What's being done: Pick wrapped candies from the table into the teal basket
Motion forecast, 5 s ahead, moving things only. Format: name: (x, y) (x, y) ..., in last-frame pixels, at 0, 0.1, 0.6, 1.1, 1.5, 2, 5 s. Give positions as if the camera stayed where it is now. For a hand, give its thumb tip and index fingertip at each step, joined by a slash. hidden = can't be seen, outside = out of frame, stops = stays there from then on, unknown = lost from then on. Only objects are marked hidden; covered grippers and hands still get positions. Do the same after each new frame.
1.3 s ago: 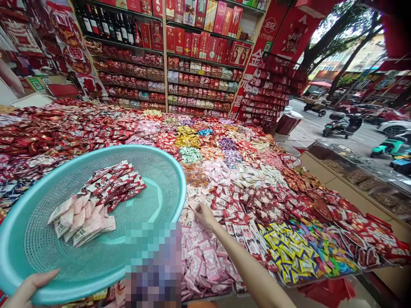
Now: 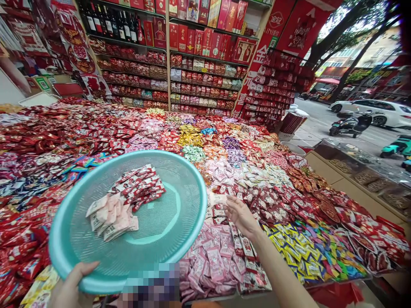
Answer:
teal plastic basket: (128, 221) (143, 223) (197, 236) (201, 239) (197, 237) (196, 237) hidden
pale pink candy packet: (217, 199) (220, 189) (176, 204) (164, 211) (179, 252) (172, 249) hidden
left hand: (105, 256)/(98, 244) (113, 256)/(108, 244) (150, 259)/(147, 254) stops
right hand: (226, 201)/(228, 197) (229, 196)/(231, 189) (183, 205)/(185, 203) (172, 219)/(174, 215) (189, 252)/(188, 244) (180, 255)/(183, 245) (206, 215)/(205, 213)

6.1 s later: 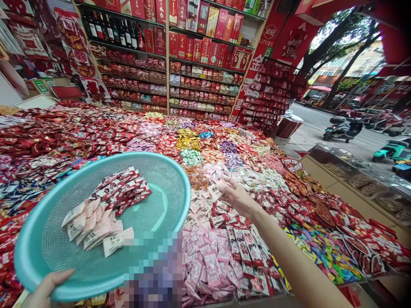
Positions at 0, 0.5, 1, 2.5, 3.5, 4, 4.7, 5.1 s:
teal plastic basket: hidden (164, 226) (231, 248) outside (235, 266) (177, 217) (138, 201) (160, 210)
pale pink candy packet: (215, 192) (159, 237) (197, 251) outside (202, 265) (166, 227) (141, 213) (155, 221)
right hand: (220, 187)/(220, 181) (163, 238)/(166, 233) (203, 254)/(205, 249) outside (210, 268)/(213, 267) (198, 212)/(199, 215) (163, 205)/(156, 201) (165, 219)/(161, 214)

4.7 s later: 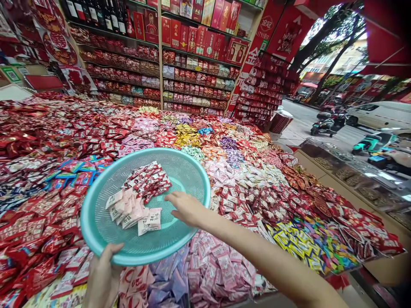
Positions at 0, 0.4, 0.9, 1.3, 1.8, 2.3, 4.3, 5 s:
teal plastic basket: (146, 206) (172, 215) (179, 221) (182, 224) (173, 221) (172, 223) hidden (172, 237)
pale pink candy packet: hidden hidden (171, 236) (172, 239) (166, 237) (167, 239) hidden (156, 234)
pale pink candy packet: (150, 220) (168, 228) (182, 211) (179, 214) (173, 212) (170, 213) hidden (169, 220)
pale pink candy packet: hidden hidden hidden hidden hidden hidden (217, 202) (178, 239)
left hand: (126, 250)/(120, 233) (144, 249)/(137, 243) (147, 248)/(141, 253) (147, 250)/(140, 257) (142, 252)/(136, 256) (139, 252)/(135, 260) unknown
right hand: (174, 210)/(166, 205) (176, 223)/(170, 218) (188, 213)/(185, 204) (186, 215)/(183, 210) (173, 242)/(173, 223) (177, 252)/(173, 229) (215, 198)/(221, 203) (180, 241)/(183, 238)

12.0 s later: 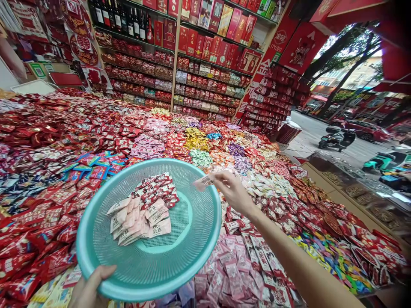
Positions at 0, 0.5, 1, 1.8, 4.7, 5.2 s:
teal plastic basket: (149, 229) (169, 236) (174, 236) (177, 239) hidden (141, 227)
pale pink candy packet: (155, 209) (164, 211) (174, 213) (176, 213) hidden (150, 207)
pale pink candy packet: (160, 228) (174, 236) hidden hidden hidden (158, 225)
pale pink candy packet: (203, 182) (162, 222) (167, 243) (172, 234) hidden (146, 237)
left hand: (117, 271)/(111, 247) (133, 266)/(128, 248) (138, 273)/(135, 251) (142, 268)/(137, 249) unknown
right hand: (214, 180)/(209, 180) (172, 226)/(163, 233) (168, 253)/(172, 229) (178, 231)/(173, 223) (207, 214)/(207, 213) (208, 210)/(210, 207)

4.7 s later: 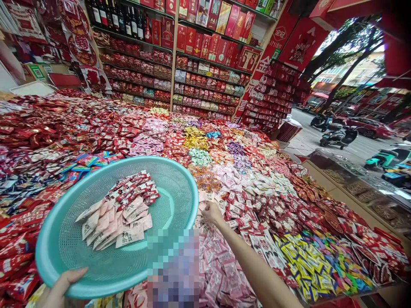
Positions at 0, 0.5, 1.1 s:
teal plastic basket: hidden (138, 227) (154, 228)
pale pink candy packet: hidden (147, 207) (157, 208)
pale pink candy packet: hidden (155, 225) (163, 227)
pale pink candy packet: hidden (142, 237) (152, 239)
right hand: (205, 213)/(206, 212) (206, 209)/(208, 206) (221, 209)/(222, 211)

